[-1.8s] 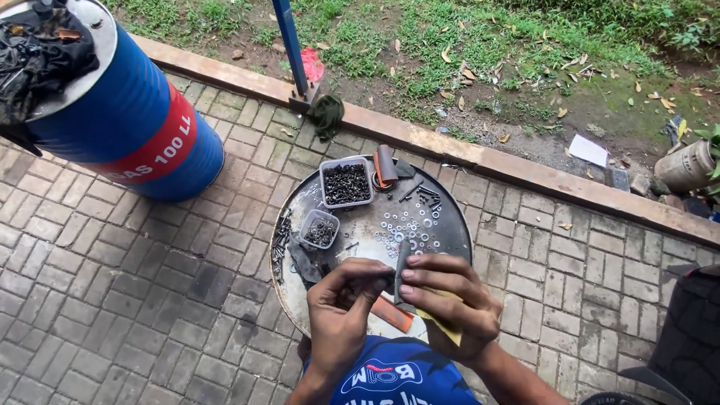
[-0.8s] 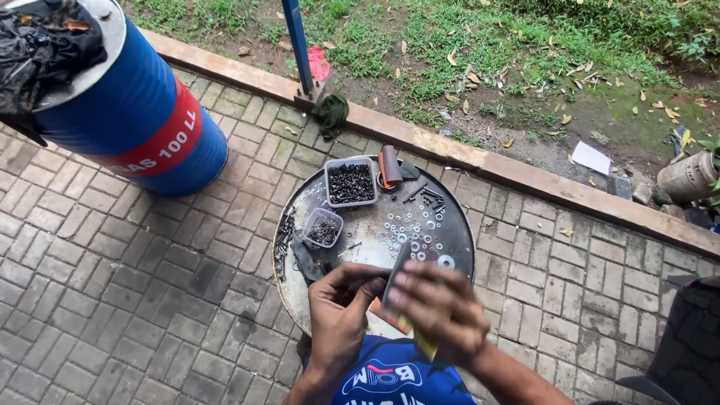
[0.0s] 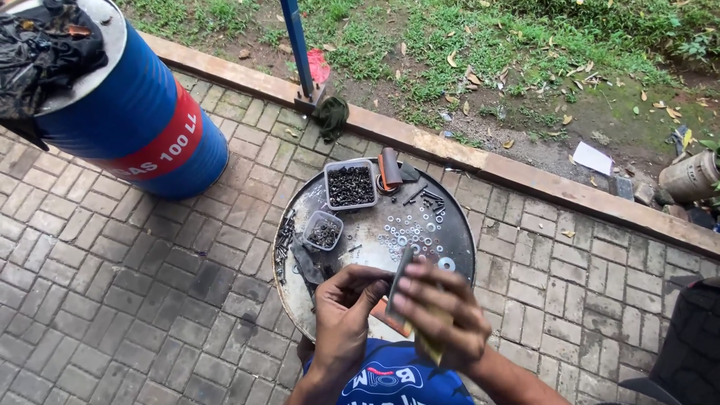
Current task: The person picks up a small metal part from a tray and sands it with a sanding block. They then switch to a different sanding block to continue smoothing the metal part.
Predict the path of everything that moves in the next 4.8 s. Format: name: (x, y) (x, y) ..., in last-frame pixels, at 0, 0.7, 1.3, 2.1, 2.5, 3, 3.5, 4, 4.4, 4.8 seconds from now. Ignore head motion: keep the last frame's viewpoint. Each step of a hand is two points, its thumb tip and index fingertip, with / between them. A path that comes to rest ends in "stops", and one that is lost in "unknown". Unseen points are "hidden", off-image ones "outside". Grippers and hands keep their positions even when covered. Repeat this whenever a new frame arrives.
grey sanding pad: (401, 279) (391, 287) (385, 297) (389, 291) (401, 263) (388, 277) (383, 282) (392, 268) (381, 306) (380, 295)
left hand: (388, 282)/(388, 277) (387, 279)/(383, 269) (383, 288)/(375, 267) (382, 284)/(367, 272) (384, 283)/(370, 276) (384, 281)/(382, 271) (377, 282)/(376, 268) (383, 286)/(382, 275) stops
right hand: (410, 324)/(397, 302) (388, 324)/(389, 310) (388, 331)/(387, 316) (395, 328)/(394, 308) (415, 287)/(409, 279) (405, 308)/(395, 299) (386, 313)/(384, 306) (397, 299)/(398, 288) (386, 334)/(386, 323) (381, 326)/(386, 313)

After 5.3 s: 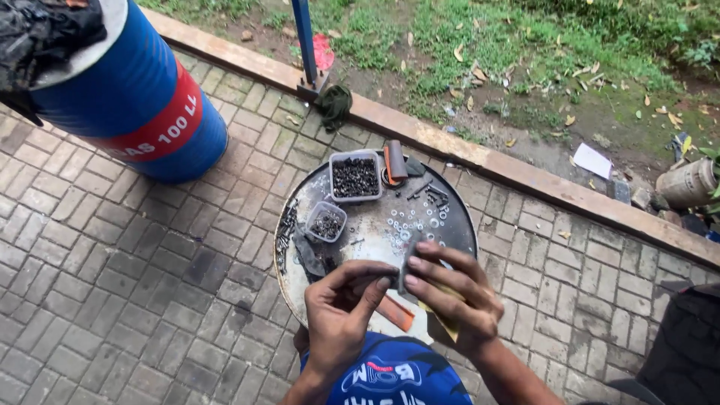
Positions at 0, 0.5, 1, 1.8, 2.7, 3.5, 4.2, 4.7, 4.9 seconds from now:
small metal bolt: (393, 280) (392, 281) (383, 267) (371, 274) (330, 270) (347, 276) (379, 282) (386, 288) (383, 288)
grey sanding pad: (407, 264) (403, 286) (425, 236) (382, 254) (373, 255) (373, 270) stops
orange sanding pad: (394, 313) (394, 313) (394, 313) (394, 313) (394, 313) (400, 263) (399, 264) (390, 276) (378, 301)
left hand: (389, 281)/(390, 271) (390, 282)/(391, 271) (379, 270)/(380, 261) (372, 276)/(368, 268) (331, 277)/(329, 261) (343, 285)/(337, 273) (378, 290)/(375, 281) (384, 292)/(384, 281) (383, 288)/(384, 283)
right hand: (410, 296)/(407, 282) (391, 317)/(396, 309) (429, 248)/(428, 243) (377, 292)/(382, 273) (369, 262)/(391, 242) (402, 250)/(406, 246) (422, 262)/(408, 254) (414, 279)/(417, 258) (398, 291)/(401, 278)

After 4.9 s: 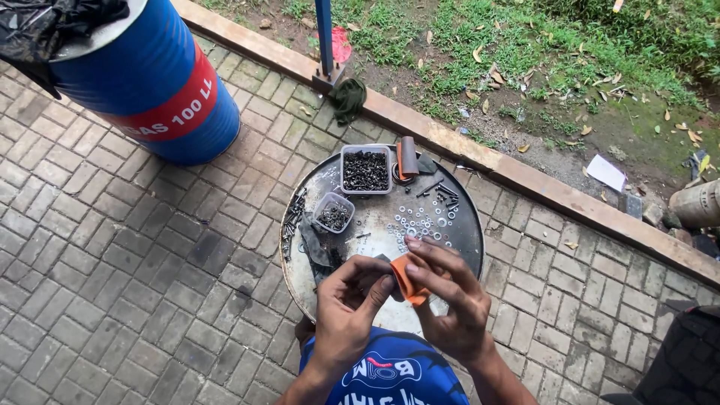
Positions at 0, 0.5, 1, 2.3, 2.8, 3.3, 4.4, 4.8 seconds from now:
small metal bolt: (393, 280) (401, 290) (399, 290) (402, 285) (402, 291) (402, 291) hidden hidden
orange sanding pad: (412, 278) (437, 260) (441, 267) (445, 247) (450, 246) (452, 245) (446, 273) (447, 269)
left hand: (393, 280)/(394, 275) (398, 289)/(398, 285) (396, 293)/(397, 287) (400, 284)/(403, 289) (405, 288)/(403, 296) (401, 286)/(402, 293) (398, 289)/(395, 300) (402, 291)/(396, 306)
right hand: (407, 284)/(412, 271) (419, 297)/(405, 291) (414, 313)/(410, 308) (421, 291)/(414, 289) (431, 292)/(411, 292) (433, 293)/(413, 292) (405, 328)/(401, 329) (418, 323)/(401, 318)

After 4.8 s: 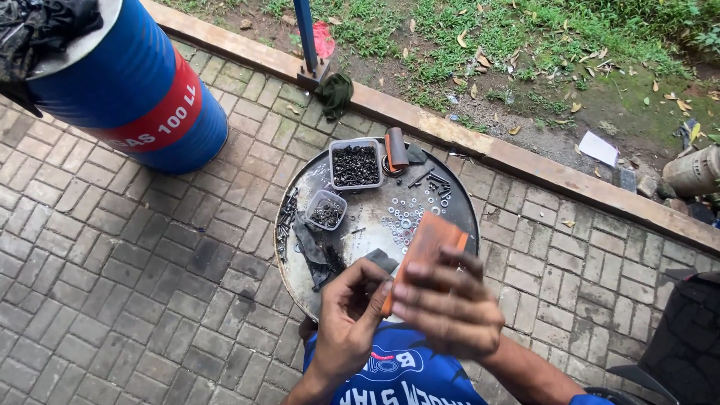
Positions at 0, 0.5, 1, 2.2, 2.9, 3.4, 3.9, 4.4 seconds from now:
orange sanding pad: (425, 261) (449, 236) (429, 247) (425, 237) (430, 242) (430, 242) (430, 237) (424, 238)
left hand: (391, 284)/(387, 300) (389, 279)/(387, 293) (379, 275)/(383, 280) (386, 284)/(394, 289) (388, 287)/(393, 292) (385, 282)/(398, 289) (385, 280)/(396, 293) (387, 277)/(387, 282)
right hand: (407, 315)/(391, 312) (425, 265)/(418, 271) (422, 280)/(424, 263) (410, 288)/(404, 272) (417, 292)/(405, 284) (413, 298)/(406, 282) (411, 293)/(403, 279) (410, 288)/(396, 279)

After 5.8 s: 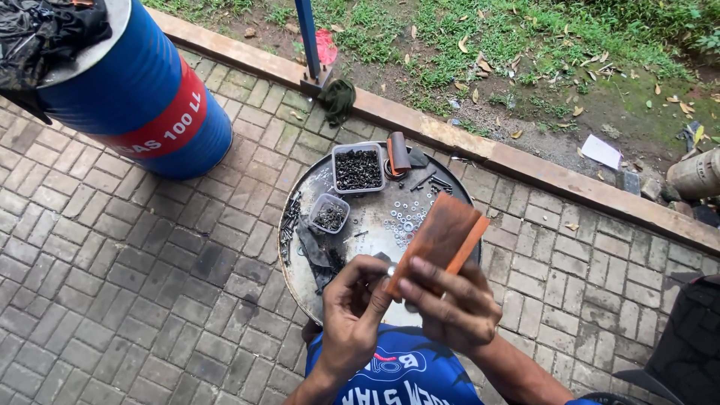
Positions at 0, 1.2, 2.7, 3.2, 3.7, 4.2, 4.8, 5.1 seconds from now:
orange sanding pad: (438, 245) (426, 242) (411, 256) (403, 266) (418, 240) (408, 268) (410, 248) (406, 275)
left hand: (392, 282)/(392, 281) (384, 284)/(392, 290) (385, 281)/(391, 284) (375, 277)/(388, 290) (378, 272)/(387, 285) (381, 281)/(390, 296) (383, 276)/(385, 296) (381, 276)/(385, 290)
right hand: (413, 294)/(402, 290) (407, 309)/(402, 287) (418, 312)/(397, 300) (398, 335)/(384, 315) (418, 292)/(400, 285) (400, 340)/(387, 319) (413, 301)/(396, 287) (399, 343)/(383, 325)

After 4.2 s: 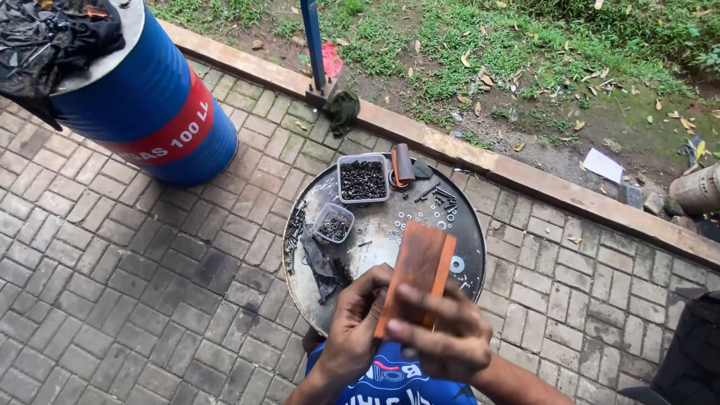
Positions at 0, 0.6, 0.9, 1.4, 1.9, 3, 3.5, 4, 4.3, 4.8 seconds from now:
orange sanding pad: (416, 279) (418, 259) (414, 286) (415, 264) (414, 269) (422, 265) (422, 254) (408, 268) (397, 281) (420, 261)
left hand: (390, 291)/(398, 306) (391, 286)/(394, 306) (389, 286)/(393, 300) (383, 288)/(392, 287) (390, 288)/(395, 293) (392, 286)/(395, 285) (388, 289)/(391, 292) (391, 295)/(397, 298) (390, 297)/(390, 297) (391, 284)/(391, 282)
right hand: (408, 350)/(395, 329) (421, 311)/(404, 297) (408, 354)/(391, 335) (410, 322)/(395, 304) (409, 328)/(394, 312) (432, 277)/(424, 259) (409, 306)/(404, 283) (408, 326)/(395, 308) (389, 341)/(385, 324) (450, 275)/(431, 263)

